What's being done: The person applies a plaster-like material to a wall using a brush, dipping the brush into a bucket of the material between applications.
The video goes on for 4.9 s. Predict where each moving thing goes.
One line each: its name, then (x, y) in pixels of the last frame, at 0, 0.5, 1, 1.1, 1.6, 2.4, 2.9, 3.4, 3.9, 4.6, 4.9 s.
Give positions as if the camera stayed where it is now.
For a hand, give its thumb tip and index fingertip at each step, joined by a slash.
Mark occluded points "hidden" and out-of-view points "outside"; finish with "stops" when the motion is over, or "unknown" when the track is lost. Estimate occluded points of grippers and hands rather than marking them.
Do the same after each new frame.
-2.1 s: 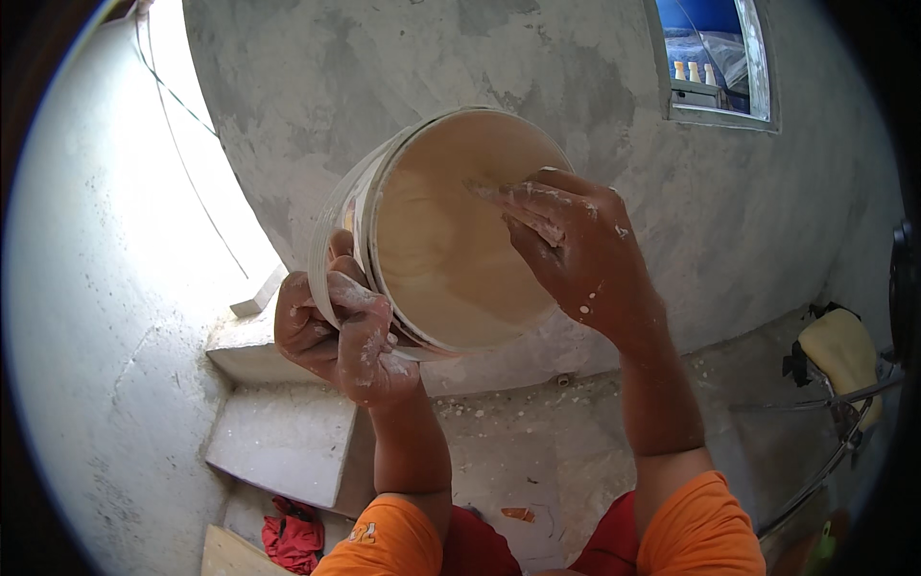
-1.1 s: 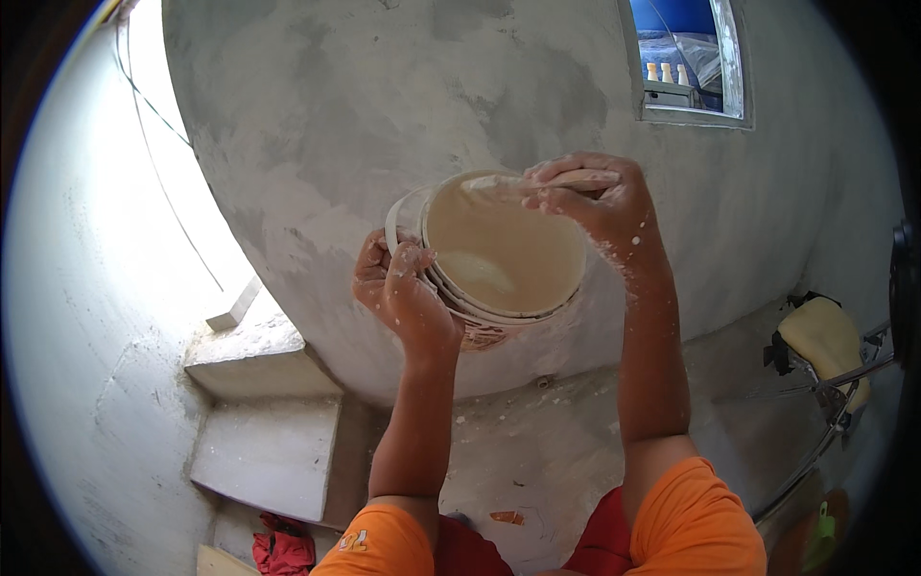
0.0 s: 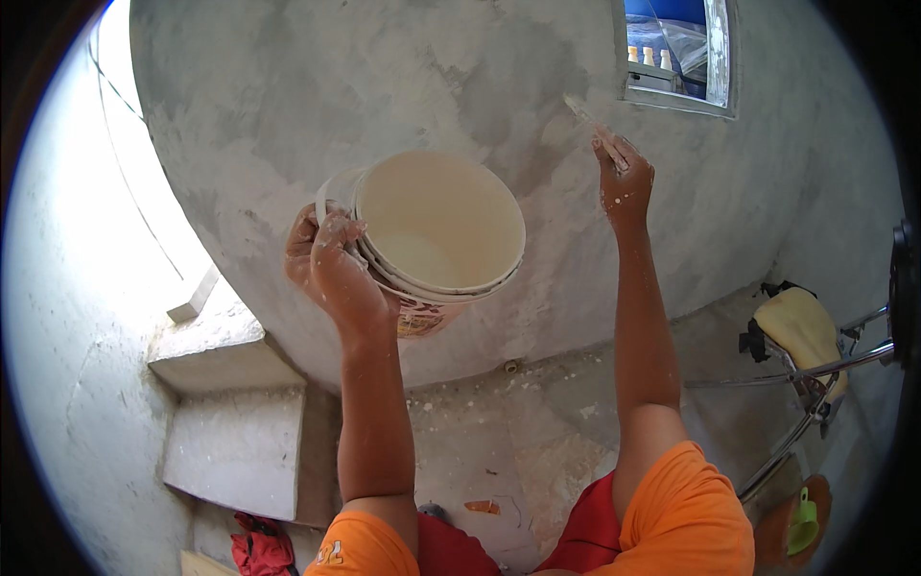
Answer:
white plastic bucket: (436, 236) (421, 241) (416, 249) (417, 248) (409, 240) (388, 253) (405, 251) (392, 252) (383, 250) (366, 224) (345, 223)
plaster-covered paintbrush: (593, 127) (541, 213) (557, 190) (534, 207) (565, 191) (602, 168) (548, 199) (523, 192) (528, 183) (532, 152) (585, 136)
left hand: (339, 222)/(341, 225) (325, 221)/(329, 226) (318, 234)/(313, 233) (318, 237)/(313, 235) (288, 250)/(279, 248) (276, 256)/(265, 256) (279, 247)/(270, 242) (274, 252)/(258, 247) (258, 249)/(252, 243) (264, 288)/(250, 267) (270, 326)/(247, 312)
right hand: (593, 145)/(598, 134) (557, 208)/(556, 204) (553, 214)/(555, 202) (539, 222)/(538, 210) (562, 219)/(562, 202) (580, 193)/(583, 187) (559, 203)/(554, 196) (514, 229)/(514, 216) (537, 192)/(535, 182) (574, 146)/(561, 141) (675, 160)/(653, 137)

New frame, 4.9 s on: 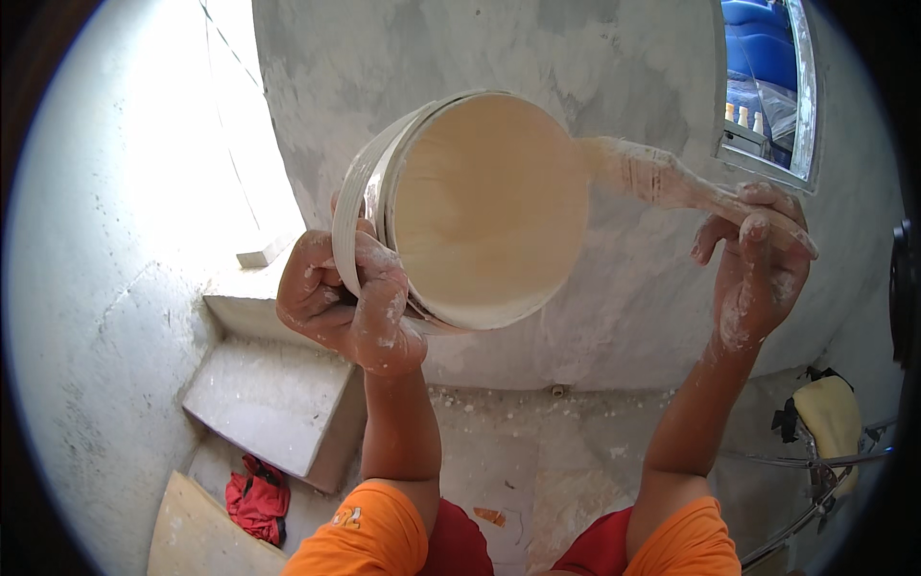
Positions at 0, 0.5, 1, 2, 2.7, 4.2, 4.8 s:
white plastic bucket: (472, 212) (459, 214) (508, 244) (498, 241) (439, 260) (488, 236) (479, 232)
plaster-covered paintbrush: (681, 187) (572, 252) (546, 259) (484, 258) (611, 168) (586, 150) (572, 106)
left hand: (379, 282)/(363, 263) (401, 303)/(399, 291) (403, 249)/(408, 222) (444, 242)/(450, 224) (420, 203)/(426, 207) (399, 178)/(410, 184) (360, 179)/(373, 178)
right hand: (749, 222)/(735, 199) (582, 269)/(590, 251) (552, 214)/(551, 241) (492, 255)/(494, 253) (646, 189)/(637, 189) (604, 137)/(602, 147) (587, 116)/(581, 118)

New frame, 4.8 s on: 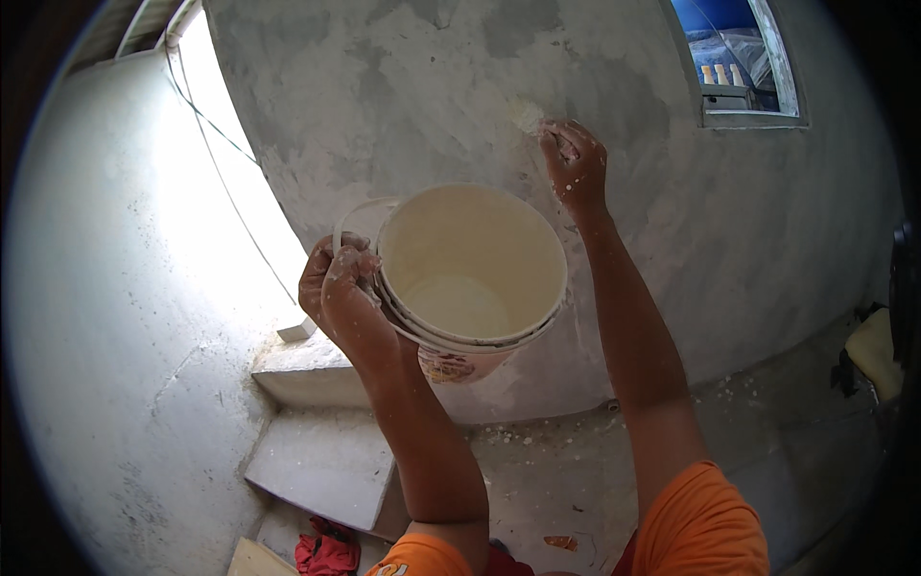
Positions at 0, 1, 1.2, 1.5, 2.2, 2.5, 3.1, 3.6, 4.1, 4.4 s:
white plastic bucket: (469, 278) (467, 286) (456, 290) (468, 288) (478, 293) (479, 291) (502, 301) (490, 302) (470, 307) (460, 301)
plaster-covered paintbrush: (538, 125) (570, 174) (575, 162) (597, 171) (597, 223) (616, 137) (606, 216) (578, 248) (612, 190) (572, 255)
left hand: (349, 256)/(360, 252) (363, 263)/(366, 261) (352, 266)/(354, 262) (362, 259)/(366, 254) (379, 260)/(379, 254) (383, 259)/(377, 255) (394, 257)/(396, 254) (394, 261)/(391, 259) (369, 266)/(365, 268) (366, 268)/(366, 262)
right hand: (555, 131)/(551, 134) (572, 162)/(579, 165) (582, 144)/(582, 151) (609, 156)/(613, 160) (606, 210)/(603, 211) (616, 156)/(614, 153) (626, 213)/(615, 212) (586, 288)/(582, 282) (629, 208)/(622, 193) (576, 294)/(571, 282)

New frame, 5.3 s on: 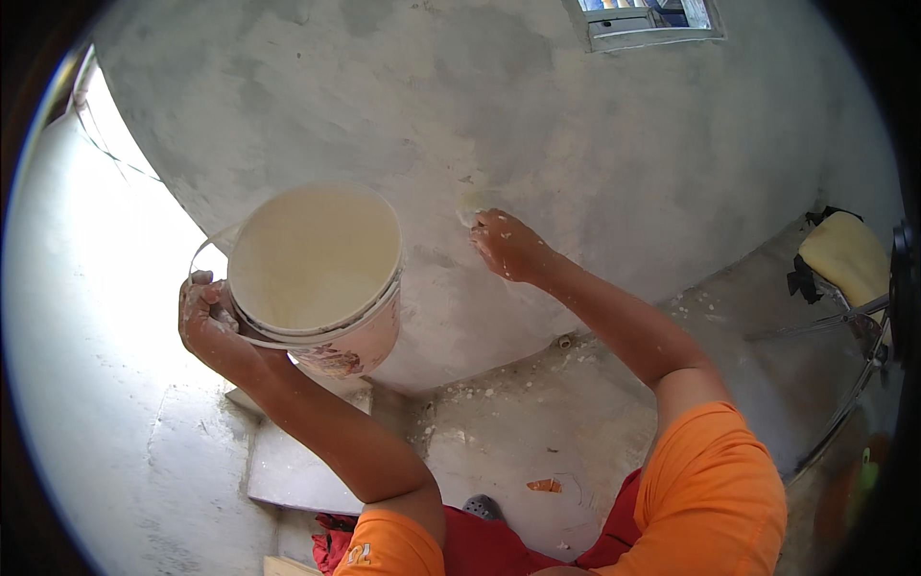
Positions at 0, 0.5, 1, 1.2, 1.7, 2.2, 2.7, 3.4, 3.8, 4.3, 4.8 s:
white plastic bucket: (317, 275) (311, 276) (279, 287) (274, 270) (350, 247) (359, 245) (369, 231) (344, 261) (325, 279) (325, 275) (317, 276)
plaster-covered paintbrush: (472, 213) (481, 176) (520, 217) (532, 231) (544, 144) (423, 238) (415, 243) (507, 122) (497, 198) (491, 184) (501, 145)
left hand: (207, 291)/(208, 273) (201, 299)/(195, 292) (173, 324)/(168, 315) (185, 301)/(177, 293) (263, 303)/(255, 294) (322, 320)/(315, 319) (294, 272)/(291, 268) (251, 266)/(250, 263) (238, 276)/(239, 269) (232, 274)/(235, 273) (227, 283)/(231, 284)
right hand: (481, 242)/(479, 233) (492, 182)/(494, 176) (512, 210)/(519, 205) (533, 207)/(541, 200) (589, 136)/(569, 104) (437, 239)/(415, 229) (444, 239)/(430, 232) (531, 122)/(530, 116) (512, 235)/(501, 219) (500, 222)/(491, 206) (506, 178)/(501, 161)

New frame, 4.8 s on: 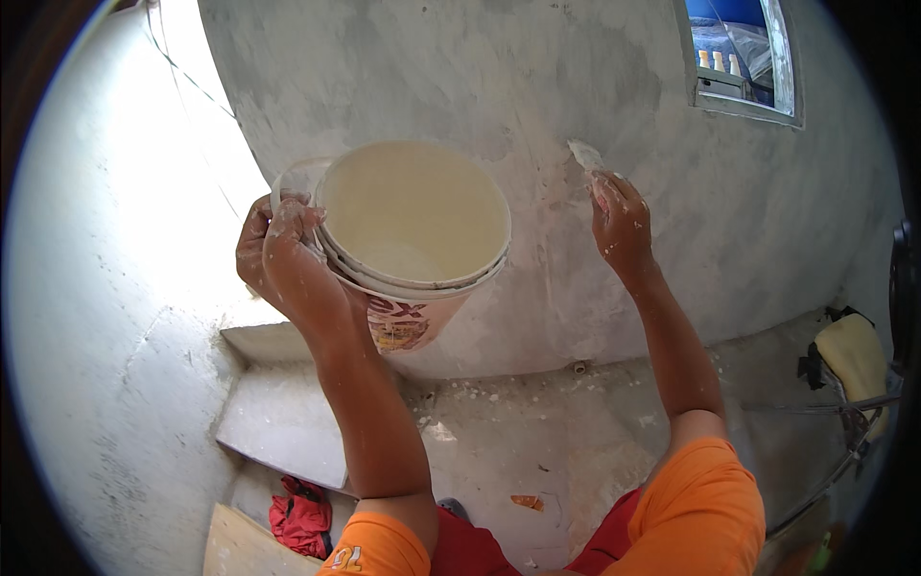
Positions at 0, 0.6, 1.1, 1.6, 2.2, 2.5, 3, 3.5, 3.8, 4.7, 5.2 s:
white plastic bucket: (412, 238) (415, 237) (419, 234) (415, 238) (411, 237) (417, 239) (413, 265) (421, 272) (428, 251) (469, 202) (498, 236)
plaster-covered paintbrush: (591, 164) (561, 190) (562, 163) (542, 193) (558, 179) (566, 177) (575, 206) (537, 272) (567, 152) (499, 223) (468, 242)
left hand: (299, 214)/(306, 217) (297, 214)/(302, 213) (300, 208)/(305, 202) (310, 209)/(305, 215) (306, 211)/(310, 213) (310, 211)/(310, 216) (315, 214)/(313, 209) (320, 217)/(318, 206) (305, 228)/(300, 214) (379, 239)/(357, 231) (400, 274)/(382, 248)
right hand: (588, 197)/(587, 180) (563, 219)/(560, 208) (562, 186)/(560, 178) (542, 214)/(537, 204) (562, 195)/(558, 179) (564, 220)/(559, 206) (582, 214)/(578, 206) (532, 307)/(526, 297) (575, 163)/(571, 162) (511, 249)/(497, 218) (476, 255)/(466, 240)

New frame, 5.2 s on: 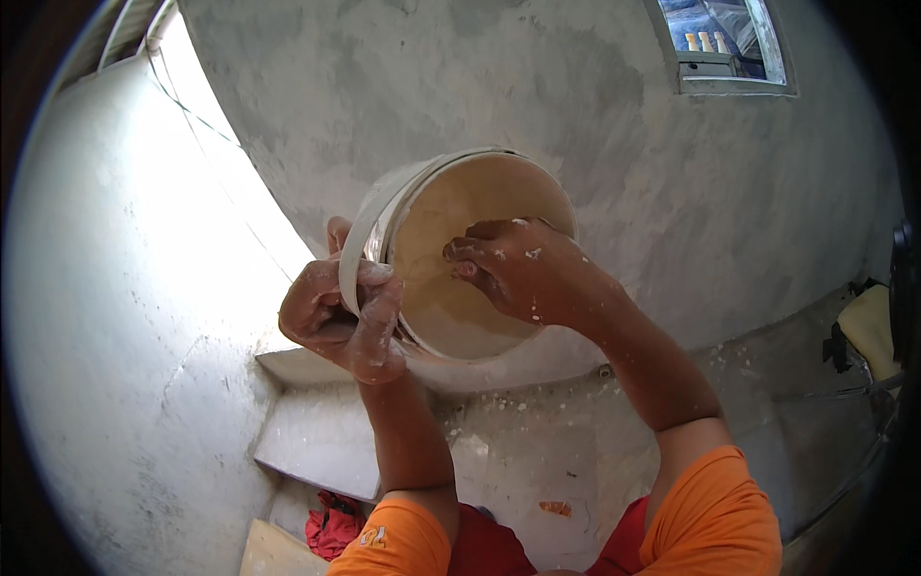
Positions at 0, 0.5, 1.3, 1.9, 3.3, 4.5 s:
white plastic bucket: (465, 255) (476, 261) (509, 297) (445, 291) (424, 298) (442, 292)
plaster-covered paintbrush: (458, 261) (467, 259) (541, 219) (566, 240) (562, 281) (566, 310)
left hand: (384, 295)/(365, 275) (398, 251)/(388, 240) (445, 236)/(451, 223) (372, 246)/(377, 232) (355, 257)/(360, 244) (371, 250)/(374, 233)
right hand: (465, 272)/(456, 259) (472, 275)/(470, 265) (579, 184)/(576, 190) (595, 227)/(582, 228) (567, 284)/(567, 283) (572, 333)/(567, 323)

